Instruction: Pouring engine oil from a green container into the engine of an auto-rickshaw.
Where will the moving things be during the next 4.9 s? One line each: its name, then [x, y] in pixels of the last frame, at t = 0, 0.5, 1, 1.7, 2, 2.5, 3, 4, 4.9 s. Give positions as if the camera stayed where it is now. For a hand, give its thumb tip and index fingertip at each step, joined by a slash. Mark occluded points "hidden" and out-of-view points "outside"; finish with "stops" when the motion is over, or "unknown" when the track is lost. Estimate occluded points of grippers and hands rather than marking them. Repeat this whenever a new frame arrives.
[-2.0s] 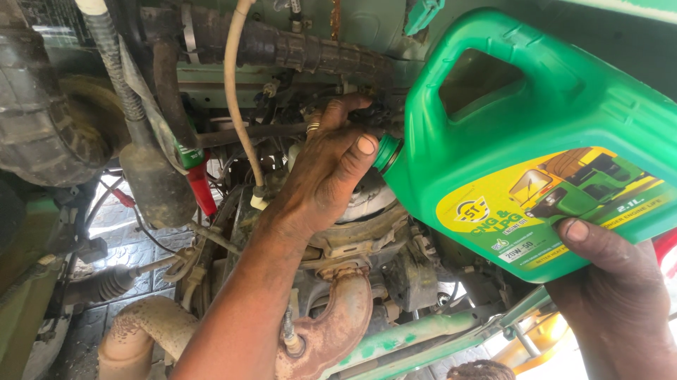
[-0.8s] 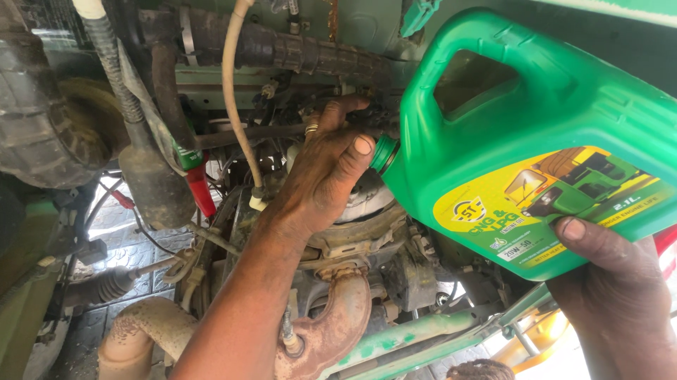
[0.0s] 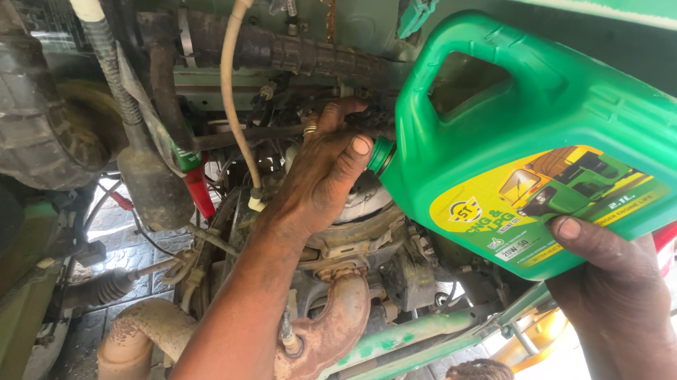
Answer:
left hand: [352, 144]/[374, 166] [352, 142]/[377, 160] [352, 140]/[369, 166] [352, 142]/[373, 162] [353, 143]/[377, 156] [352, 141]/[370, 165] [352, 142]/[377, 153] [352, 144]/[378, 158] [356, 142]/[379, 151]

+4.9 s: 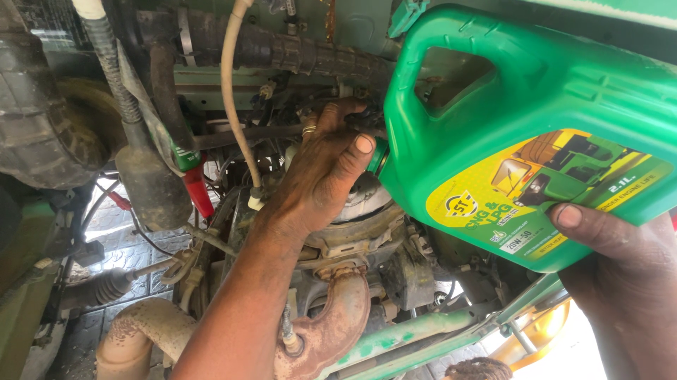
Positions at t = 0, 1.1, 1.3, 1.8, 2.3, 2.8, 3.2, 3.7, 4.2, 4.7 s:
left hand: [356, 141]/[379, 152] [357, 142]/[384, 148] [355, 144]/[382, 150] [360, 142]/[385, 147] [361, 143]/[372, 165] [364, 151]/[368, 178] [369, 154]/[367, 179] [379, 155]/[369, 173] [368, 153]/[376, 172] [365, 153]/[377, 170]
right hand: [562, 212]/[572, 158] [562, 213]/[567, 158] [559, 213]/[563, 144] [560, 211]/[564, 143] [561, 212]/[564, 152] [554, 208]/[558, 141] stops

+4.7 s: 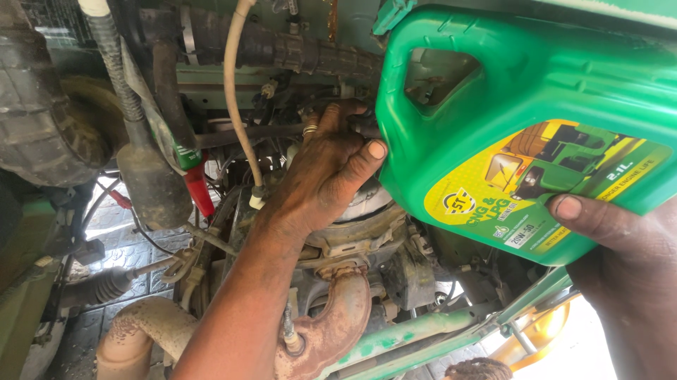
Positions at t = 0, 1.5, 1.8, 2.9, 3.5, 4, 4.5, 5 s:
green engine oil container: [518, 137] [518, 134] [517, 134] [517, 129] [522, 125] [521, 121] [520, 118] [518, 114]
right hand: [562, 204]/[563, 142] [560, 200]/[563, 139] [561, 199]/[561, 137] [564, 194]/[563, 130] [571, 185]/[562, 126] [572, 177]/[560, 121] [576, 169]/[560, 117] [575, 161]/[556, 107]

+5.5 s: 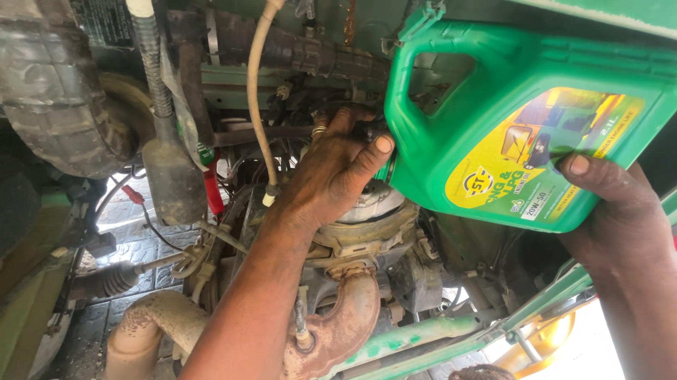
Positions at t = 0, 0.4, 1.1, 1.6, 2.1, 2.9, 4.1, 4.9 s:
green engine oil container: [525, 123] [530, 122] [531, 125] [529, 124] [528, 122] [527, 117] [528, 105] [522, 100]
left hand: [379, 144]/[380, 179] [377, 136]/[368, 184] [372, 134]/[366, 179] [372, 135]/[365, 183] [374, 137]/[369, 183] [373, 142]/[373, 178] [369, 149]/[395, 157] [365, 152]/[402, 156]
right hand: [577, 166]/[554, 120] [583, 163]/[556, 119] [585, 165]/[559, 120] [580, 165]/[556, 116] [587, 161]/[566, 112] [589, 153]/[568, 101] [596, 141]/[573, 87] [590, 133]/[573, 71]

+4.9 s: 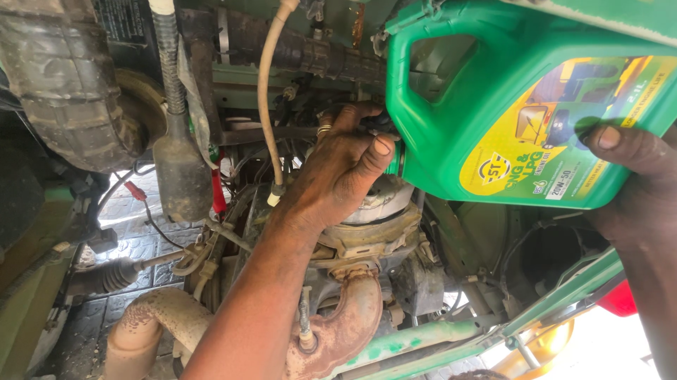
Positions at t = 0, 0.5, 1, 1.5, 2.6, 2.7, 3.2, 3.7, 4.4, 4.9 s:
green engine oil container: [531, 103] [528, 101] [522, 98] [518, 96] [504, 92] [501, 91] [493, 87] [486, 88] [478, 89] [468, 96]
left hand: [377, 151]/[408, 156] [374, 150]/[408, 156] [372, 153]/[403, 164] [375, 153]/[389, 172] [358, 132]/[389, 138] [354, 132]/[386, 135] [354, 129]/[383, 135] [358, 118]/[383, 149] [346, 104]/[373, 124] [341, 92]/[356, 124]
right hand: [600, 137]/[582, 76] [598, 132]/[577, 79] [582, 130]/[575, 74] [588, 126]/[564, 80] [577, 107]/[529, 80] [574, 102]/[526, 81] [568, 97]/[529, 82] [555, 97]/[524, 68] [549, 98]/[516, 81] [532, 108]/[492, 97]

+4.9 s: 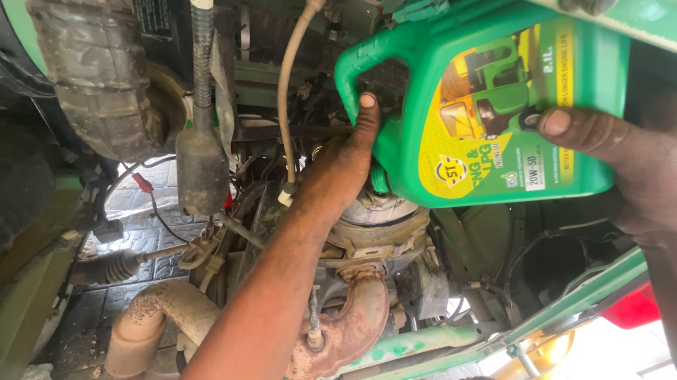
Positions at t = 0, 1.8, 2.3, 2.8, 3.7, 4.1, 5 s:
green engine oil container: [484, 108] [480, 90] [449, 106] [428, 106] [452, 111] [450, 112] [439, 115]
dirty brown rag: hidden outside outside [434, 378] [418, 213] [394, 211] [420, 206]
left hand: [366, 98]/[372, 129] [366, 44]/[358, 49] [365, 105]/[377, 103] [351, 104]/[360, 107] [363, 97]/[368, 127] [363, 96]/[367, 126] [356, 100]/[359, 122]
right hand: [546, 120]/[507, 110] outside unknown

